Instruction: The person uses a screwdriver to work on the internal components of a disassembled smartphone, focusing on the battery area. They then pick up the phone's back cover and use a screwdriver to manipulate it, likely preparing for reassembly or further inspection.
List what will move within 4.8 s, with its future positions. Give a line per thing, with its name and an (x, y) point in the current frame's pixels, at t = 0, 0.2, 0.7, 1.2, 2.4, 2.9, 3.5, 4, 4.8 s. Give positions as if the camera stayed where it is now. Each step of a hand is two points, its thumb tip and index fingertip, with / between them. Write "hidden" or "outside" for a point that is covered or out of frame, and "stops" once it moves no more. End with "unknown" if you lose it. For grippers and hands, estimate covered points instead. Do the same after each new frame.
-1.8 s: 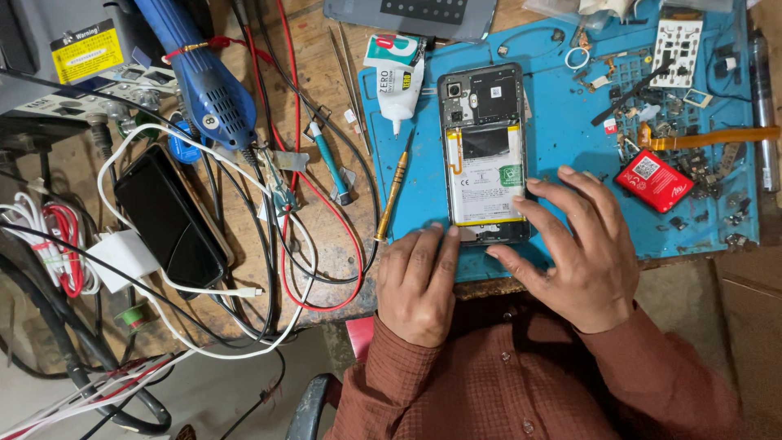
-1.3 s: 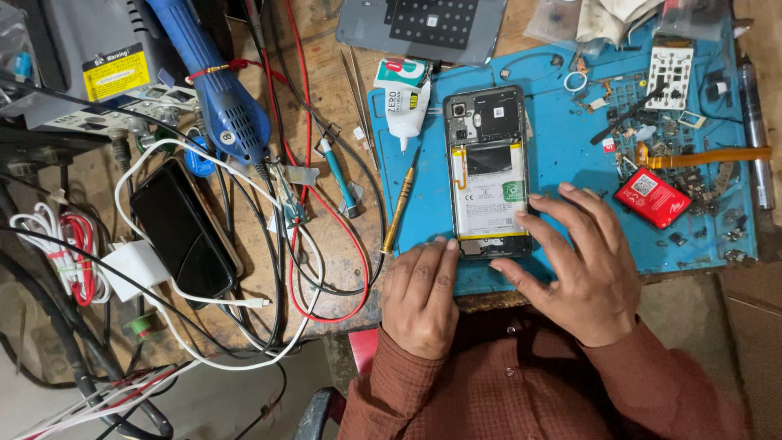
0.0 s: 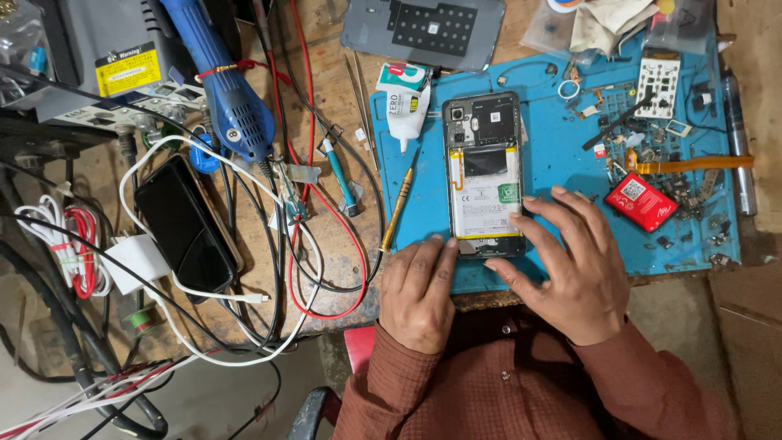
gold precision screwdriver: (398, 204) (398, 204) (398, 204) (398, 204) (406, 294) (393, 267) (412, 263) (415, 264) (429, 259)
left hand: (438, 277)/(450, 237) (430, 271)/(443, 236) (441, 277)/(451, 238) (434, 278)/(446, 239) (422, 311)/(421, 273) (401, 273)/(353, 241) (427, 266)/(384, 255) (429, 265)/(389, 254) (455, 262)/(416, 253)

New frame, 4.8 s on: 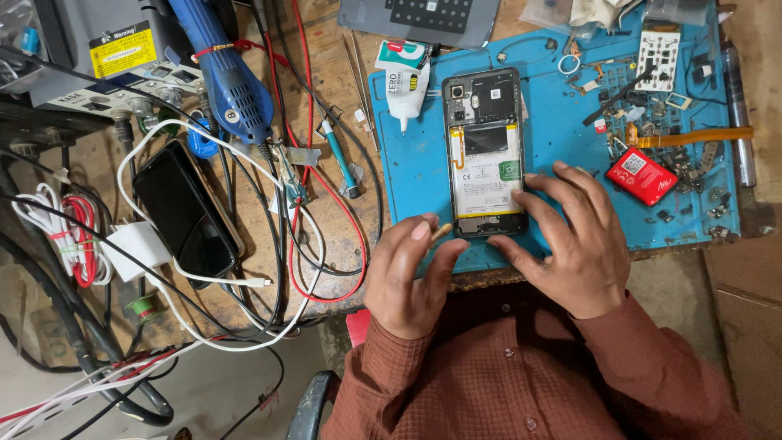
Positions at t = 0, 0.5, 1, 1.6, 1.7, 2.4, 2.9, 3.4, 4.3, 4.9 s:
gold precision screwdriver: (433, 235) (422, 228) (416, 220) (416, 225) (419, 227) (419, 225) (429, 233) (431, 210) (424, 218) (415, 218)
left hand: (458, 238)/(419, 227) (446, 230)/(404, 206) (428, 223)/(394, 191) (425, 229)/(391, 193) (441, 234)/(394, 197) (421, 231)/(396, 191) (436, 234)/(432, 203) (445, 215)/(422, 180) (435, 218)/(413, 195) (424, 218)/(391, 201)
right hand: (497, 238)/(521, 197) (500, 237)/(520, 198) (499, 238)/(521, 197) (499, 237)/(521, 196) (498, 236)/(520, 196) (492, 245)/(508, 201) (458, 231)/(456, 212) (457, 229)/(459, 214) (467, 221)/(457, 205) (464, 227)/(460, 214)

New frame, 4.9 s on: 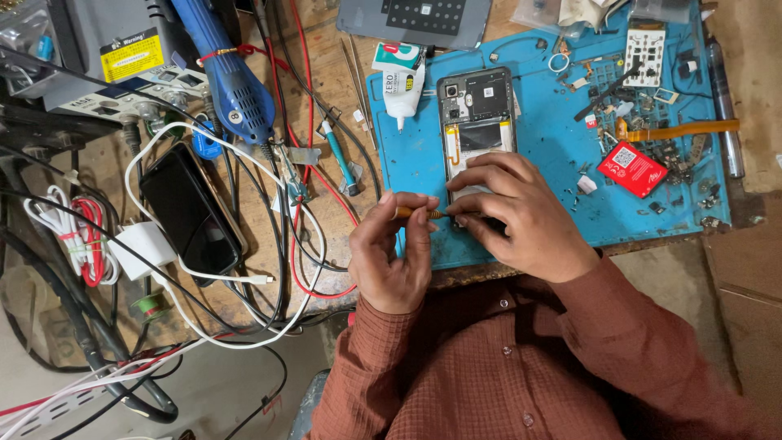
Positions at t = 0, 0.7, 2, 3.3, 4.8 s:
gold precision screwdriver: (412, 213) (407, 215) (415, 220) hidden (424, 230)
left hand: (422, 214)/(389, 195) (408, 217)/(364, 206) (400, 227)/(376, 222) (436, 236)/(400, 223) (438, 232)/(398, 230)

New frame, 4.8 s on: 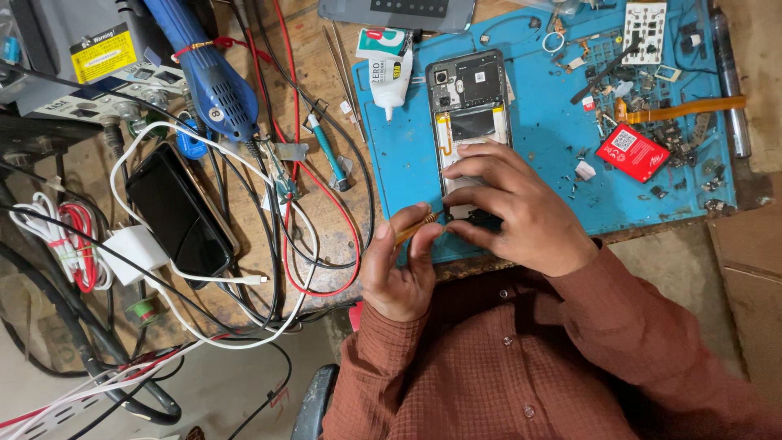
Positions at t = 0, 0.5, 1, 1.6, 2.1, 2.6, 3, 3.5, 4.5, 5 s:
gold precision screwdriver: (412, 229) (428, 212) (414, 209) (432, 208) (439, 210) (445, 210) (444, 210) (444, 211) (437, 201) (408, 217)
left hand: (428, 229)/(383, 231) (435, 216)/(407, 200) (414, 208)/(392, 180) (426, 209)/(419, 180) (436, 212)/(432, 183) (446, 213)/(444, 183) (450, 213)/(448, 186) (443, 213)/(444, 183) (435, 204)/(433, 163) (430, 214)/(430, 194)
right hand: (455, 229)/(452, 200) (453, 228)/(450, 195) (454, 227)/(449, 199) (440, 221)/(433, 202) (442, 223)/(439, 199) (444, 227)/(433, 197) (448, 222)/(435, 200) (455, 211)/(434, 185) (478, 232)/(494, 175) (476, 230)/(493, 170)

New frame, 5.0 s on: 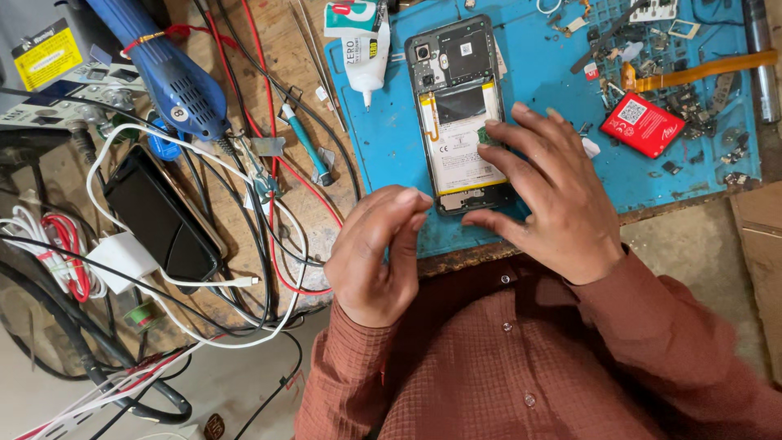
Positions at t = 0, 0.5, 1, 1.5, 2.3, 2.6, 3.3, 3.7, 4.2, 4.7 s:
gold precision screwdriver: (388, 215) (366, 227) (384, 222) (391, 224) (398, 219) (419, 202) (404, 200) (397, 198) (420, 196) (416, 195)
left hand: (413, 210)/(406, 192) (359, 236)/(305, 210) (394, 227)/(352, 206) (398, 229)/(357, 211) (406, 223)/(375, 208) (415, 218)/(400, 204) (426, 201)/(422, 176) (407, 199)/(377, 168) (414, 213)/(396, 190) (413, 203)/(399, 160)
right hand: (469, 219)/(484, 152) (462, 221)/(464, 172) (465, 221)/(463, 183) (465, 220)/(455, 190) (463, 223)/(440, 192) stops

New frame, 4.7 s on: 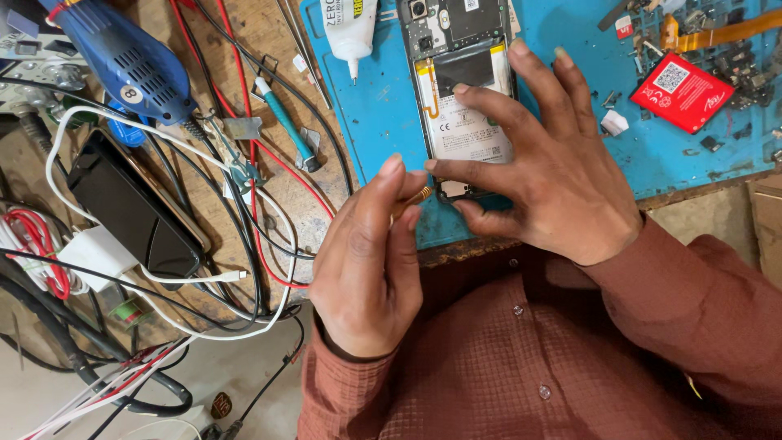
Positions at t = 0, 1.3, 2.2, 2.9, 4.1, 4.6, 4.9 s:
gold precision screwdriver: (412, 200) hidden (348, 236) (372, 236) (384, 231) (386, 233) (405, 218)
left hand: (408, 206)/(388, 161) (402, 201)/(404, 165) (350, 247)/(297, 239) (389, 237)/(329, 242) (398, 233)/(342, 238) (399, 232)/(347, 235) (408, 222)/(379, 209)
right hand: (465, 207)/(444, 173) (465, 208)/(441, 171) (463, 209)/(454, 189) (465, 213)/(448, 180) (465, 211)/(434, 177) stops

